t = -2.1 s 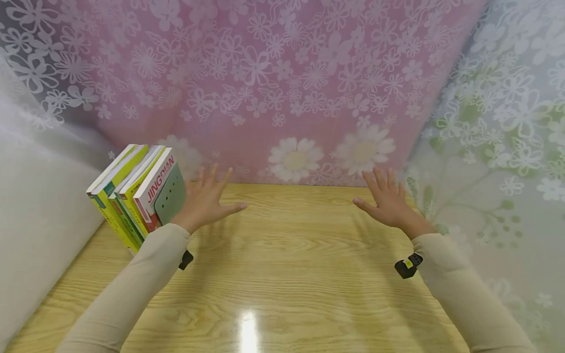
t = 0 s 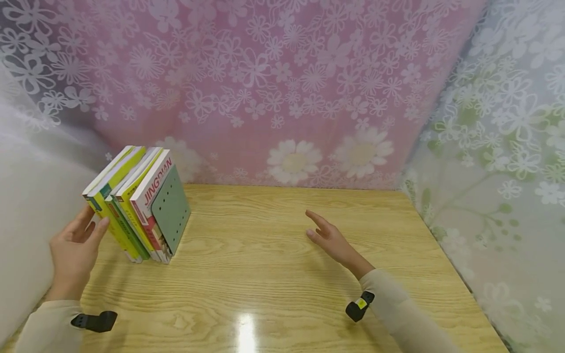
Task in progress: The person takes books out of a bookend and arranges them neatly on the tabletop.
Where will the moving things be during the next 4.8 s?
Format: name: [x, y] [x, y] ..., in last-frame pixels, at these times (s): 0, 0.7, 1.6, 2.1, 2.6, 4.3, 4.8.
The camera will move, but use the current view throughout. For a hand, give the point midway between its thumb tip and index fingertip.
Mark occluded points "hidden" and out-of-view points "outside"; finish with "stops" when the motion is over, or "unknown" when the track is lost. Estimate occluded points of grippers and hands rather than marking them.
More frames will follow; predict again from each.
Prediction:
yellow book with red-caped warrior cover: [108, 199] [108, 200] [108, 204] [108, 207] [100, 226] hidden [144, 211]
left hand: [107, 211] [116, 220] [123, 225] [121, 225] [105, 239] unknown
right hand: [312, 220] [286, 230] [280, 234] [278, 235] [266, 237] unknown

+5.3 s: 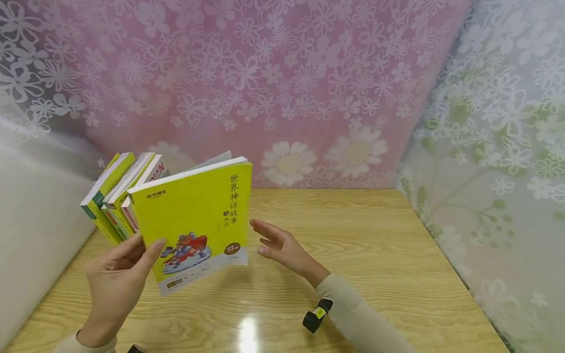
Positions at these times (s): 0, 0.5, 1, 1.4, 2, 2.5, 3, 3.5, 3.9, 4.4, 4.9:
yellow book with red-caped warrior cover: [196, 224] [230, 231] [235, 227] [235, 221] [238, 214] [249, 209] [256, 216] [259, 227] [259, 230] stops
left hand: [161, 236] [200, 232] [210, 222] [213, 213] [214, 201] [190, 201] [117, 199] [87, 211] [99, 224] [112, 232] [120, 234]
right hand: [261, 233] [263, 237] [270, 240] [273, 243] [272, 233] [278, 229] [284, 234] [286, 242] [286, 243] [285, 247] [287, 250]

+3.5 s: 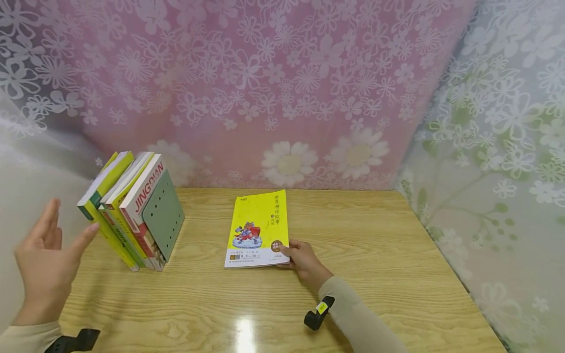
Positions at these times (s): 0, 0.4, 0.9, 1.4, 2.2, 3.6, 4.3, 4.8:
yellow book with horse riders cover: [105, 205] [105, 205] [105, 205] [105, 205] [105, 205] [102, 213] [92, 227] [91, 239]
left hand: [84, 211] [97, 224] [110, 233] [118, 235] [126, 241] [124, 244] [111, 259] [90, 263]
right hand: [286, 243] [287, 245] [286, 248] [287, 251] [290, 257] [296, 246] [297, 238] [293, 231]

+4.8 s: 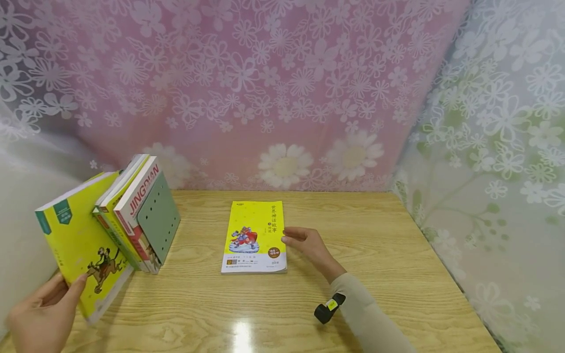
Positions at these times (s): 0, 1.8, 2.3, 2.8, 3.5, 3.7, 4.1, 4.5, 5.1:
yellow book with horse riders cover: [84, 242] hidden hidden [85, 200] [194, 210] [222, 218] [245, 226] stops
right hand: [290, 233] [288, 233] [287, 232] [286, 233] [282, 236] [281, 238] [278, 243] stops

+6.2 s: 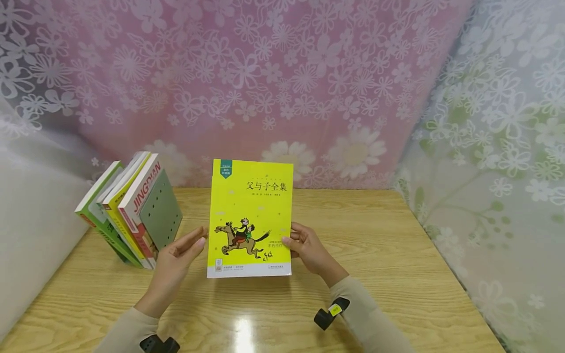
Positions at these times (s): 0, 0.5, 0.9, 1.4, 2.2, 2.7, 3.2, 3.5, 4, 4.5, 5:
yellow book with horse riders cover: [251, 219] [255, 213] [258, 219] [259, 224] [258, 230] stops
left hand: [210, 232] [168, 234] [108, 242] [79, 242] [94, 238] [106, 236] [112, 237] [110, 237] [114, 235] [123, 238] [125, 238]
right hand: [283, 229] [286, 225] [288, 228] [288, 232] [287, 236] [289, 240] stops

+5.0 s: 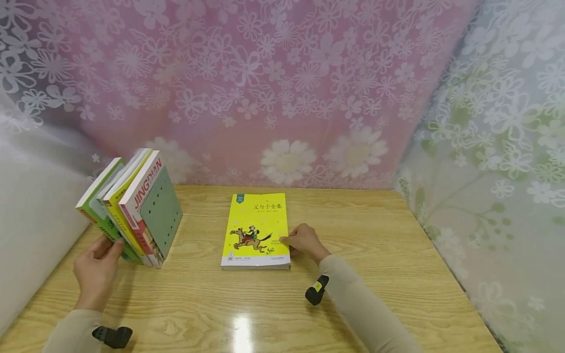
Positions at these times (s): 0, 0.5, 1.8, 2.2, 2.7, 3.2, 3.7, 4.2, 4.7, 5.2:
green book with cartoon cover: [103, 208] [104, 208] [97, 223] [87, 224] [69, 220] [57, 222] [49, 222] [60, 210] [72, 196] [86, 180]
left hand: [125, 235] [127, 233] [117, 245] [105, 248] [83, 249] [66, 250] [59, 257] unknown
right hand: [289, 242] [290, 243] [296, 224] [293, 223] stops

